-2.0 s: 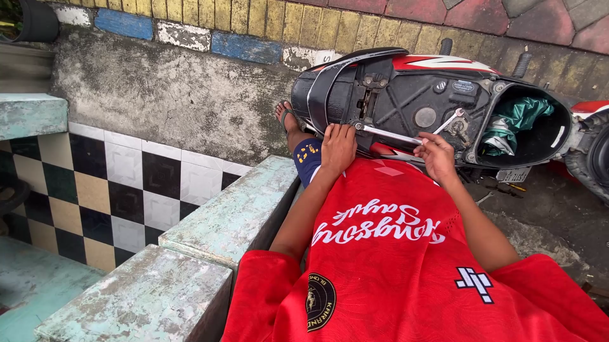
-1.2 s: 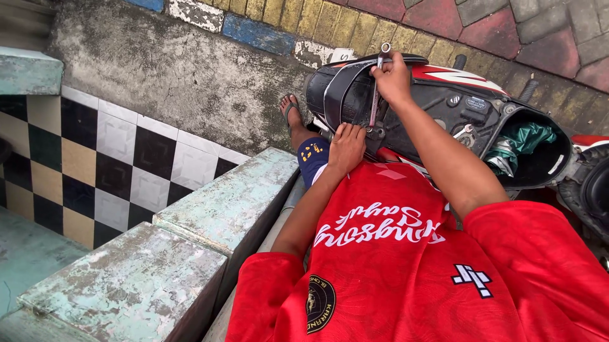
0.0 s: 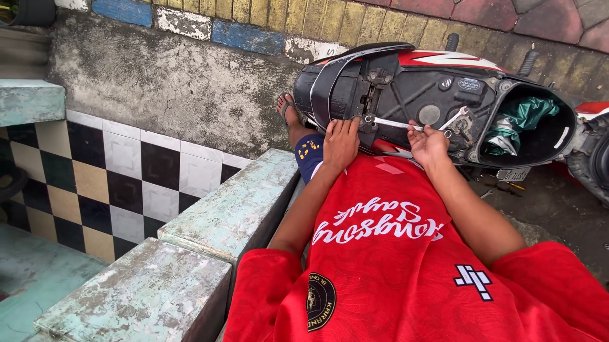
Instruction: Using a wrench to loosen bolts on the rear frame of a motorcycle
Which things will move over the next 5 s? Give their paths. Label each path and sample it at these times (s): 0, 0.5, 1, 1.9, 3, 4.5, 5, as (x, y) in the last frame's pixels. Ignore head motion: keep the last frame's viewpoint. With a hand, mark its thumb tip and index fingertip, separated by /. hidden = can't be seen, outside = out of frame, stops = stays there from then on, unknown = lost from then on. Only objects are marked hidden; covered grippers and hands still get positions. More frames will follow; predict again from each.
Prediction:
long silver double-ended ring wrench: (407, 126) (403, 129) (402, 122) (360, 83) (403, 122) (411, 96) (405, 113)
right hand: (427, 127)/(421, 126) (420, 127)/(414, 128) (421, 117)/(418, 120) (356, 85)/(354, 81) (405, 118)/(401, 120) (415, 89)/(411, 91) (406, 108)/(401, 109)

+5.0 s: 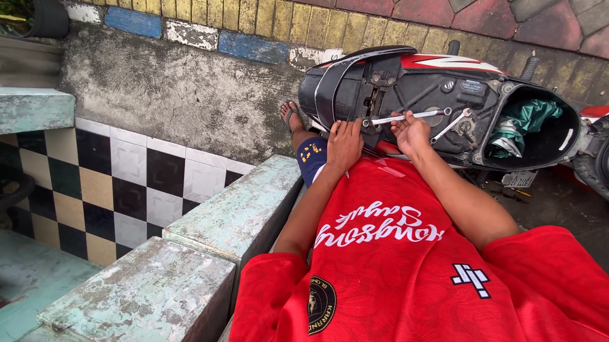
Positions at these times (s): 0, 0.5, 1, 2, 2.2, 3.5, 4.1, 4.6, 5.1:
long silver double-ended ring wrench: (407, 117) (407, 108) (397, 91) (410, 103) (420, 121) (405, 143) (402, 140) (405, 125) (383, 84)
left hand: (360, 136)/(360, 120) (360, 136)/(359, 121) (361, 136)/(361, 122) (370, 127)/(361, 117) (369, 120)/(373, 116) (338, 88)/(323, 69) (343, 84)/(321, 70) stops
right hand: (409, 112)/(403, 113) (408, 103)/(405, 105) (395, 86)/(393, 89) (414, 96)/(408, 98) (420, 117)/(413, 118) (394, 136)/(391, 137) (390, 134)/(388, 137) (392, 123)/(393, 127) (373, 106)/(379, 100)

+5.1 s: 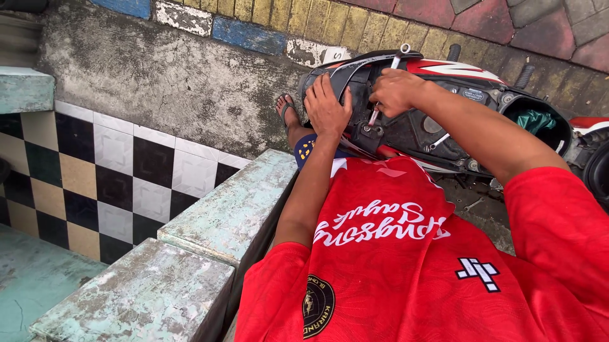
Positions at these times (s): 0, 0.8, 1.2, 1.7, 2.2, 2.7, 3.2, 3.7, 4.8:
long silver double-ended ring wrench: (386, 87) (401, 145) (401, 149) (402, 146) (408, 121) (382, 89) (406, 96) (399, 150) (400, 96)
right hand: (375, 110)/(381, 103) (390, 139)/(390, 142) (389, 143)/(390, 145) (390, 140)/(392, 143) (393, 125)/(395, 125) (374, 113)/(377, 111) (386, 105)/(387, 103) (386, 141)/(385, 142) (383, 116)/(384, 111)

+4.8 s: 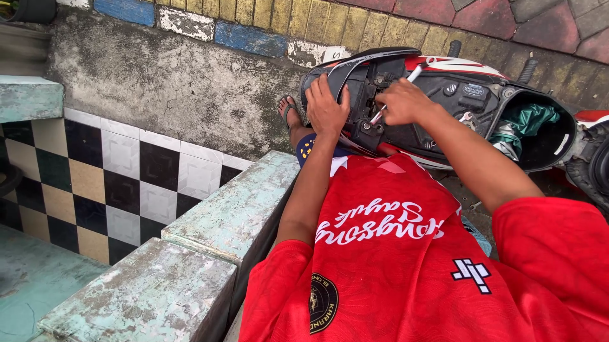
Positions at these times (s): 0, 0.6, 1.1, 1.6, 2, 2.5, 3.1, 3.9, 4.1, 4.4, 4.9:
long silver double-ended ring wrench: (399, 93) (400, 85) (400, 148) (400, 146) (402, 143) (408, 110) (363, 97) (404, 145) (403, 145) (404, 141) (406, 135)
right hand: (383, 114)/(383, 108) (381, 106)/(385, 104) (386, 140)/(384, 138) (386, 137)/(386, 136) (387, 136)/(385, 134) (389, 120)/(388, 117) (357, 123)/(361, 117) (387, 136)/(387, 137) (385, 135)/(384, 137) (385, 133)/(385, 135) (386, 129)/(387, 130)

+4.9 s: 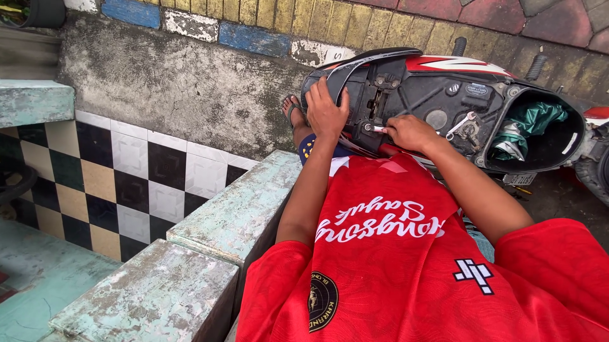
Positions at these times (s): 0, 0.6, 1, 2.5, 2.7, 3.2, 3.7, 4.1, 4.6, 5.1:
long silver double-ended ring wrench: (406, 135) (388, 89) (391, 90) (391, 89) (406, 111) (402, 148) (402, 145) (407, 134) (409, 108) (378, 87)
right hand: (386, 129)/(388, 130) (373, 119)/(375, 113) (376, 117)/(377, 116) (375, 118)/(378, 114) (382, 118)/(381, 113) (384, 136)/(384, 133) (384, 135)/(382, 132) (384, 130)/(383, 128) (383, 124)/(386, 119) (371, 118)/(371, 113)

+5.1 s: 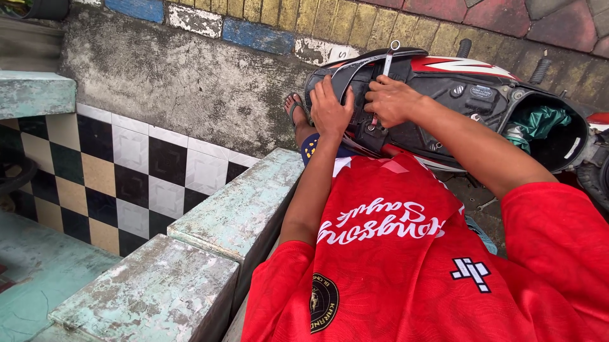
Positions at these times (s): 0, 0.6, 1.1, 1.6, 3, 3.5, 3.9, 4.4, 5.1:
long silver double-ended ring wrench: (383, 86) (407, 132) (404, 144) (405, 145) (411, 131) (386, 88) (402, 87) (405, 149) (409, 138)
right hand: (375, 118)/(375, 112) (386, 124)/(388, 122) (386, 134)/(387, 133) (386, 135)/(387, 135) (386, 129)/(389, 128) (376, 120)/(377, 111) (381, 115)/(385, 107) (386, 137)/(387, 138) (386, 131)/(388, 131)

